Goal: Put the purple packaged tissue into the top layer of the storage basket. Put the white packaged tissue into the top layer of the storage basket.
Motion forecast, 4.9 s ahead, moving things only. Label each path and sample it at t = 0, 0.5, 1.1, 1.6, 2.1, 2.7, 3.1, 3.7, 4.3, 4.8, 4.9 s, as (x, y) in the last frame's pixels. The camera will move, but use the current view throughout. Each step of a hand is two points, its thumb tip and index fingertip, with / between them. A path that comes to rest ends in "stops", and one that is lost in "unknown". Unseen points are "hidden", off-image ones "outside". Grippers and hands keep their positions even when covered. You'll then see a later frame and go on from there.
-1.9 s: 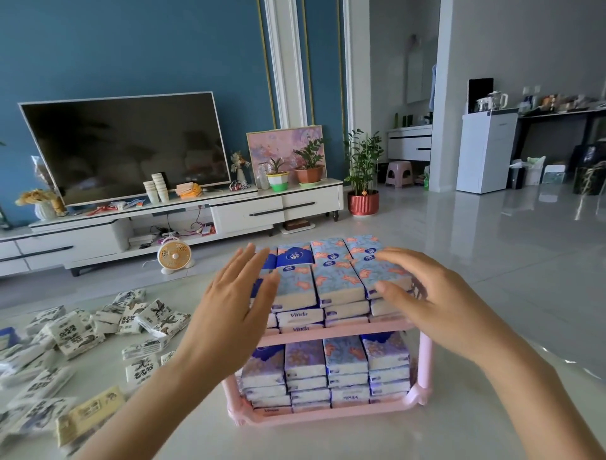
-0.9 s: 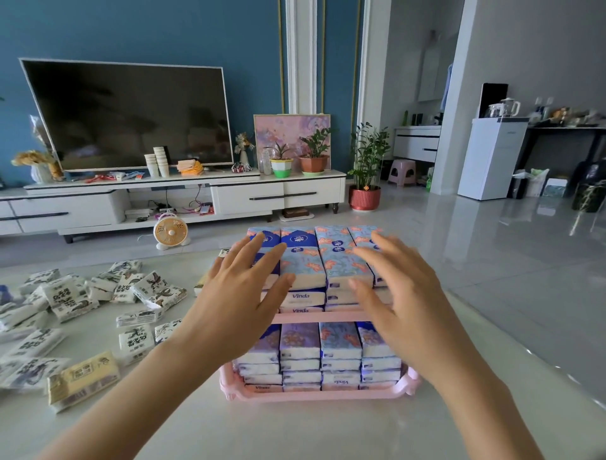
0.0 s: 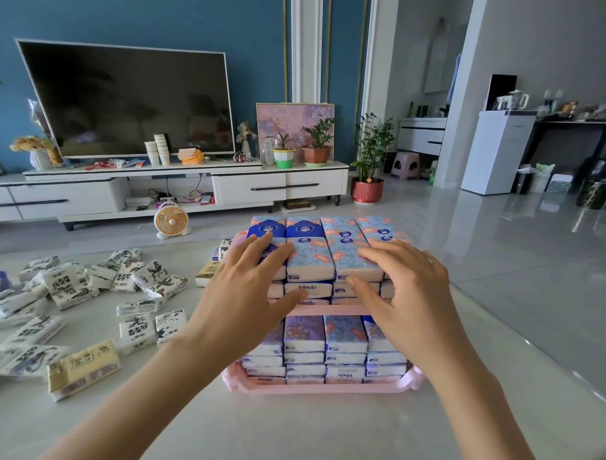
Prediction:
left hand: (307, 288)/(295, 232) (286, 272)/(286, 217) (75, 384)/(105, 335) (252, 205)/(264, 223) (260, 231)/(266, 250) (258, 214)/(257, 231) (130, 299)/(156, 293) (255, 213)/(256, 231) (83, 280)/(108, 285) outside/(21, 387) (8, 411)/(25, 397)
right hand: (351, 275)/(355, 252) (356, 268)/(358, 242) (364, 257)/(346, 241) (386, 211)/(374, 228) (375, 211)/(368, 226) (385, 215)/(383, 224) (352, 265)/(335, 263) (432, 204)/(416, 209) (253, 295)/(230, 302) (132, 368)/(135, 344) (124, 345)/(139, 322)

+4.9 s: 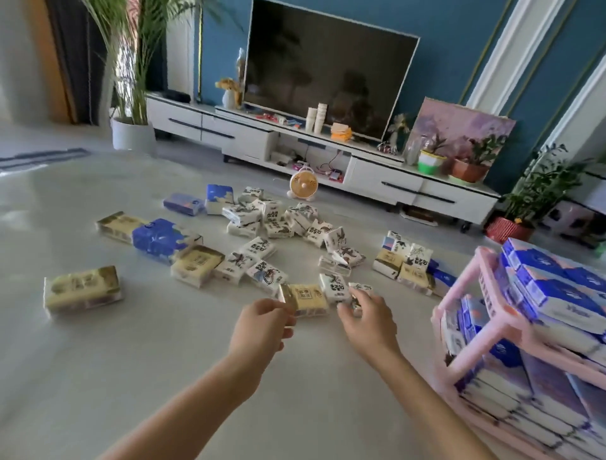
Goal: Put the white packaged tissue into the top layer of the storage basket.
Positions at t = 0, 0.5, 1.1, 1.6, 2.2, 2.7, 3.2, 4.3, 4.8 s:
white tissue pack with black lettering: (334, 287) (337, 304) (342, 331) (462, 276) (481, 262) (492, 263) (495, 264) stops
white tissue pack with dark flower print: (361, 293) (335, 282) (425, 312) outside outside outside outside outside outside
left hand: (282, 317)/(297, 313) (311, 331)/(323, 332) (339, 315)/(343, 314) (480, 254)/(464, 235) (510, 249)/(501, 247) (515, 245)/(513, 240) (516, 240)/(523, 232) (513, 286)/(511, 243) outside
right hand: (341, 301)/(348, 285) (321, 282)/(344, 289) (322, 339)/(324, 338) outside outside outside outside outside outside

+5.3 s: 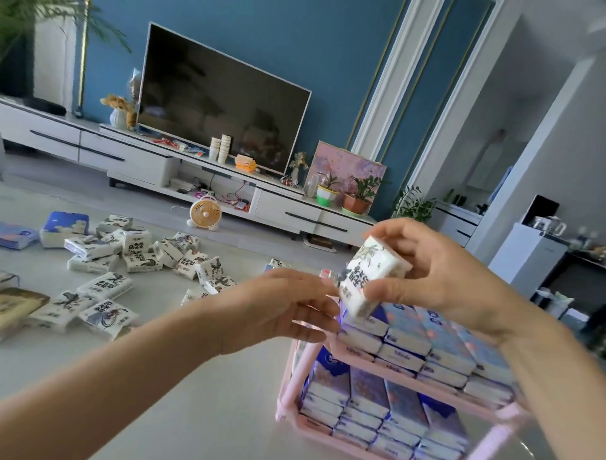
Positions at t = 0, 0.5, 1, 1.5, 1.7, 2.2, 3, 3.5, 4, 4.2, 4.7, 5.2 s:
white tissue pack with dark flower print: (370, 276) (341, 289) (339, 292) (336, 296) (331, 294) (332, 293) (332, 301) stops
left hand: (341, 288)/(345, 303) (257, 323)/(275, 319) (273, 326)/(293, 324) (274, 322)/(291, 317) (272, 319)/(291, 316) (271, 312)/(290, 311) (273, 317)/(292, 316) (321, 281)/(318, 254) (348, 301)/(359, 294) (356, 270)/(343, 244) (366, 266)/(347, 253) (360, 267)/(363, 283)
right hand: (356, 299)/(358, 238) (328, 288)/(338, 254) (325, 291)/(328, 271) (318, 306)/(324, 281) (321, 294)/(313, 267) (327, 288)/(315, 266) (321, 309)/(320, 290) (350, 334)/(357, 279) (355, 326)/(366, 271) (505, 326)/(507, 293) (480, 299)/(461, 307) (470, 302)/(454, 304)

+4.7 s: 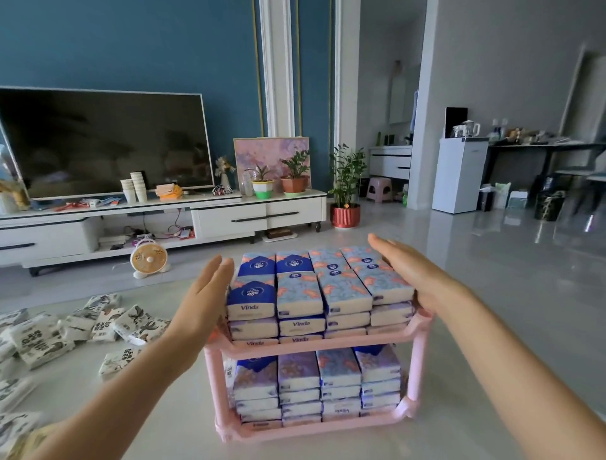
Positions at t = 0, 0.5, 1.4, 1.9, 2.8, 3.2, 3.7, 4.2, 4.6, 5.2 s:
white tissue pack with ink print: (120, 362) (120, 362) (120, 362) (120, 362) (120, 362) (108, 383) (101, 401) (461, 223) (394, 252) (383, 258)
white tissue pack with figure print: (14, 427) (14, 427) (14, 427) (14, 427) (14, 427) (4, 430) outside (306, 216) (358, 235) (365, 244)
left hand: (230, 255)/(224, 248) (230, 258)/(245, 271) (320, 320)/(300, 263) (140, 385)/(161, 317) outside (16, 452)/(40, 385) outside/(7, 384) (322, 209)/(304, 191) (364, 227)/(345, 214) (372, 238)/(352, 220)
right hand: (360, 235)/(358, 247) (353, 241)/(352, 247) (353, 243)/(349, 273) (341, 224)/(341, 216) (100, 375)/(94, 339) (82, 404)/(101, 355) (68, 442)/(81, 352) (477, 231)/(468, 194) (393, 253)/(396, 223) (383, 268)/(371, 238)

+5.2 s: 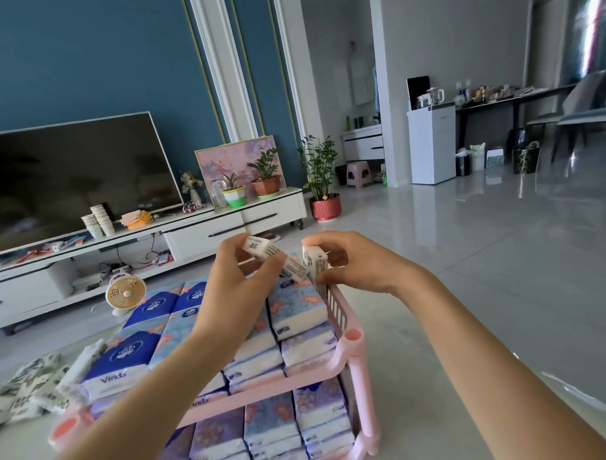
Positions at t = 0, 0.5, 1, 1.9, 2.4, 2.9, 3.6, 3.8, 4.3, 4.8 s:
white tissue pack with figure print: (276, 258) (275, 257) (312, 251) (329, 288) stops
left hand: (279, 249)/(259, 230) (278, 249)/(260, 230) (312, 256)/(301, 219) (291, 268)/(284, 239) (289, 299)/(294, 266) (275, 263)/(272, 244) (101, 299)/(123, 333) (110, 291)/(139, 331) (137, 298)/(156, 329) (176, 314)/(169, 260)
right hand: (313, 278)/(296, 243) (312, 288)/(296, 264) (355, 242)/(355, 200) (334, 233)/(324, 217) (256, 265)/(287, 251) (314, 193)/(305, 227) (289, 228)/(287, 261) (293, 220)/(297, 249) (274, 233)/(288, 259) (246, 223)/(267, 241)

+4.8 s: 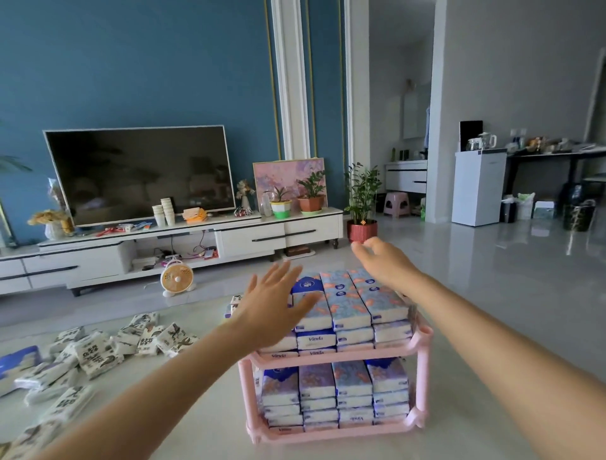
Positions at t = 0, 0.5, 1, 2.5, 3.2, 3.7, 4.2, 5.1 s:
left hand: (321, 292)/(303, 258) (321, 338)/(308, 285) (324, 322)/(313, 283) (352, 252)/(344, 269) (347, 260)/(335, 277) (380, 251)/(365, 263) (377, 250)/(365, 270) (273, 263)/(274, 273)
right hand: (352, 242)/(359, 256) (294, 268)/(302, 279) (307, 231)/(314, 250) (361, 312)/(384, 257) (354, 327)/(370, 260) (383, 328)/(397, 263) (381, 326)/(399, 263) (334, 292)/(325, 277)

